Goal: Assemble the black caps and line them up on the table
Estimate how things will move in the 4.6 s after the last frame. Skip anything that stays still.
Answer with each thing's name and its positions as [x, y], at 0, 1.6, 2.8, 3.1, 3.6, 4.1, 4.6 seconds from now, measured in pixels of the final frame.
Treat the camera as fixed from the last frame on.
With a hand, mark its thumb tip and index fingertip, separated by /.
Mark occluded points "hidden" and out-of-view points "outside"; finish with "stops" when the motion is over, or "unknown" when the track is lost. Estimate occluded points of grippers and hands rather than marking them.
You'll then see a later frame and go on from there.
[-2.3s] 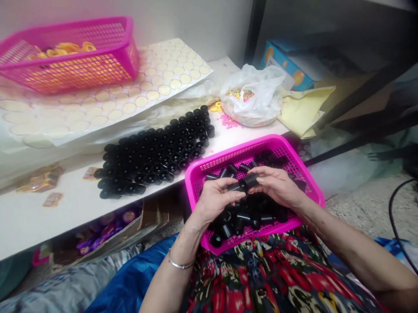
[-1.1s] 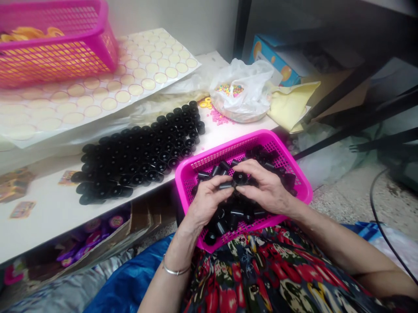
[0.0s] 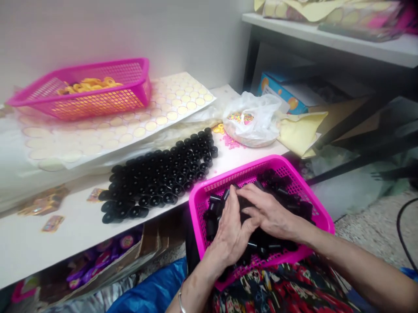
black plastic cap: [243, 203] [218, 150] hidden hidden hidden hidden hidden
black plastic cap: hidden hidden hidden [269, 183] [275, 210] [270, 210] [268, 213]
black cap insert: hidden hidden hidden hidden hidden [244, 211] [255, 215]
left hand: [253, 218]/[232, 187] [227, 210]/[229, 206] [222, 206]/[228, 205] [228, 207]/[230, 204] [236, 215]/[240, 209] [247, 220]/[244, 208] [267, 225]/[262, 210]
right hand: [248, 206]/[233, 194] [223, 161]/[219, 153] unknown

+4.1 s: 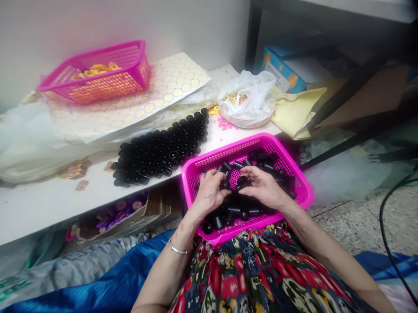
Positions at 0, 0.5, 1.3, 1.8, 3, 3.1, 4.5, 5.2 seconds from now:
black plastic cap: [243, 182] [240, 183] [230, 173] [225, 150] [205, 143] stops
left hand: [227, 192]/[226, 181] [239, 193]/[237, 182] [232, 180]/[228, 170] [219, 171]/[215, 167] [219, 184]/[219, 178] [219, 185]/[219, 177] [228, 173]/[225, 166] [228, 171]/[225, 168]
right hand: [241, 191]/[238, 174] [239, 190]/[231, 179] [232, 179]/[227, 169] [223, 156]/[220, 150] [232, 181]/[227, 180] [234, 181]/[229, 178] [240, 180]/[235, 174] [238, 179]/[229, 172]

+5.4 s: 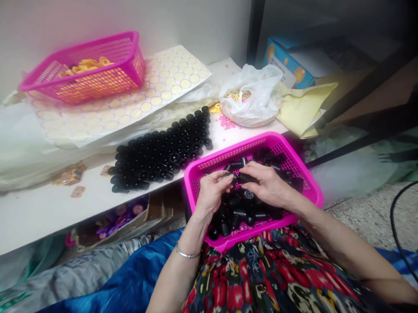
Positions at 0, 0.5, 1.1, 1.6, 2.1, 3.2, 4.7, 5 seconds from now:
black plastic cap: [247, 178] [247, 178] [237, 166] [212, 141] [209, 141] hidden hidden hidden
left hand: [235, 176]/[231, 174] [232, 175]/[232, 175] [241, 184]/[232, 166] [234, 190]/[233, 187] [231, 189]/[231, 187] [233, 185]/[239, 189] [247, 172]/[245, 172] [245, 171]/[242, 172]
right hand: [245, 183]/[236, 177] [246, 184]/[237, 178] [237, 169]/[230, 158] [214, 147]/[208, 143] [208, 150]/[206, 142] [258, 196]/[252, 192] [265, 193]/[267, 178] [263, 193]/[266, 179]

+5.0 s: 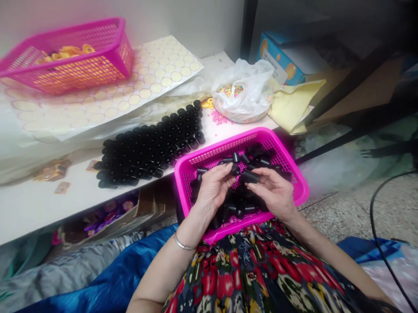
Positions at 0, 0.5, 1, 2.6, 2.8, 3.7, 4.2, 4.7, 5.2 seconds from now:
black plastic cap: [251, 177] [247, 177] [224, 168] hidden hidden hidden hidden hidden hidden
black plastic cap: hidden hidden hidden hidden [264, 169] [275, 170] [309, 172] [311, 172] [316, 178]
left hand: [233, 166]/[231, 166] [239, 172]/[235, 167] [228, 173]/[225, 160] [229, 186]/[234, 187] [233, 184]/[237, 190] unknown
right hand: [250, 187]/[253, 174] [246, 186]/[249, 173] [234, 171]/[222, 160] [256, 183]/[252, 180] [263, 174]/[259, 166] [272, 179]/[274, 166] [305, 179]/[314, 167] [310, 178]/[316, 167] [316, 181]/[320, 171]

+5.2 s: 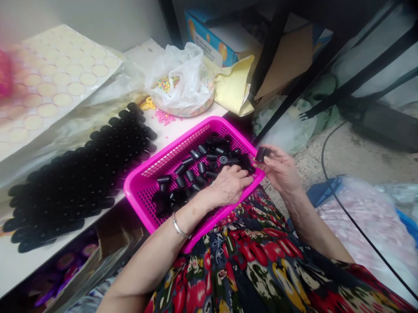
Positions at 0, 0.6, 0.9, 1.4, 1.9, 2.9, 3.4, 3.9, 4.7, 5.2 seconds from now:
black plastic cap: [263, 155] [262, 155] [265, 155] [267, 160] [266, 154] [237, 164] [204, 160] hidden hidden [148, 123]
left hand: [244, 187]/[250, 185] [221, 177]/[223, 179] [232, 189]/[234, 188] [252, 173]/[253, 170] [252, 178]/[255, 168] [245, 177]/[235, 162] [212, 171]/[202, 151] [152, 118]/[152, 118] [171, 123]/[171, 122] unknown
right hand: [263, 158]/[266, 147] [263, 158]/[263, 148] [266, 159]/[268, 148] [263, 169]/[269, 154] [266, 160]/[267, 146] [240, 170]/[243, 155] [211, 159]/[209, 157] [225, 150]/[224, 148] [219, 157]/[217, 155] [221, 160]/[215, 152]

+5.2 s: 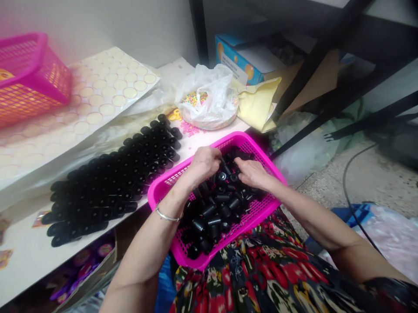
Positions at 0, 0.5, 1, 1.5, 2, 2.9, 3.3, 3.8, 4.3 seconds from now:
black plastic cap: hidden [242, 172] [252, 165] [261, 171] [262, 171] [256, 175] stops
right hand: [242, 174]/[237, 166] [243, 178]/[239, 168] [256, 164]/[251, 162] [263, 172]/[261, 166] [262, 177]/[263, 163] [255, 183]/[256, 170] [252, 184]/[254, 170] [252, 184]/[253, 170] [257, 178]/[254, 169]

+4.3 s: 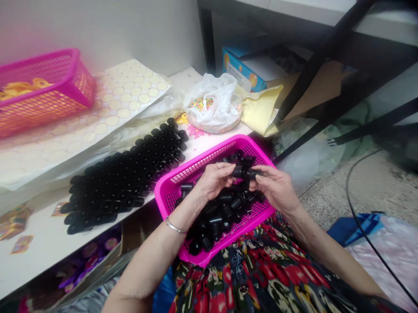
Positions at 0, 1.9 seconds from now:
black plastic cap: [253, 175] [174, 123]
left hand: [237, 168]/[235, 170] [215, 190]/[216, 190]
right hand: [255, 177]/[254, 169] [179, 129]/[173, 130]

